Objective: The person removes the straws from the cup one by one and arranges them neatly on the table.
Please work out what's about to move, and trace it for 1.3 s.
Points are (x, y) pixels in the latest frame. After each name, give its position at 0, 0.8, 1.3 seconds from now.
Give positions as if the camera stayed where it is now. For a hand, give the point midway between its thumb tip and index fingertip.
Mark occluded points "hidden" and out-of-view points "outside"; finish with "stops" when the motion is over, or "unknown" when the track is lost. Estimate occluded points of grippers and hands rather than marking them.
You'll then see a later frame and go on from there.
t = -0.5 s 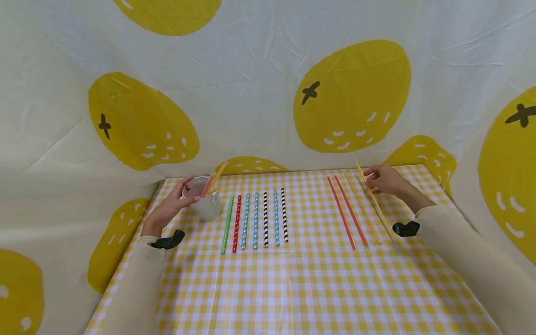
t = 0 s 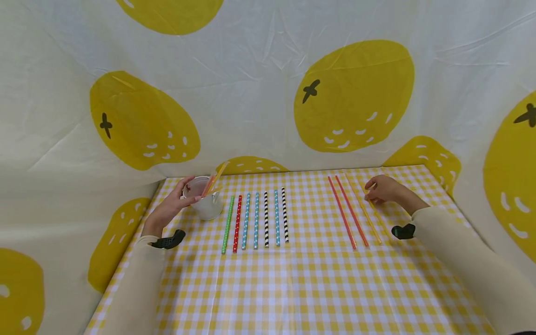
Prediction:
right hand: (372, 192) (364, 183) (337, 175)

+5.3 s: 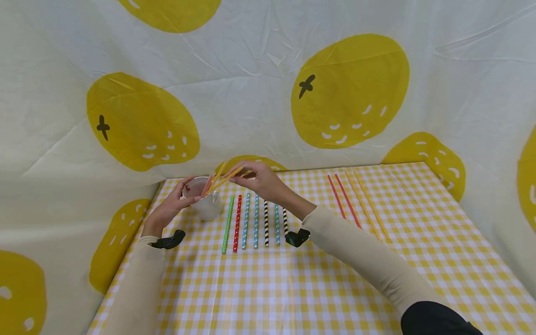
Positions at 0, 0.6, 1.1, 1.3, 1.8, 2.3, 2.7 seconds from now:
yellow plastic straw: (223, 181) (231, 172) (242, 166) (245, 171) (269, 168) (301, 168) (328, 173)
right hand: (233, 180) (246, 166) (256, 156) (258, 156) (277, 155) (304, 153) (327, 151)

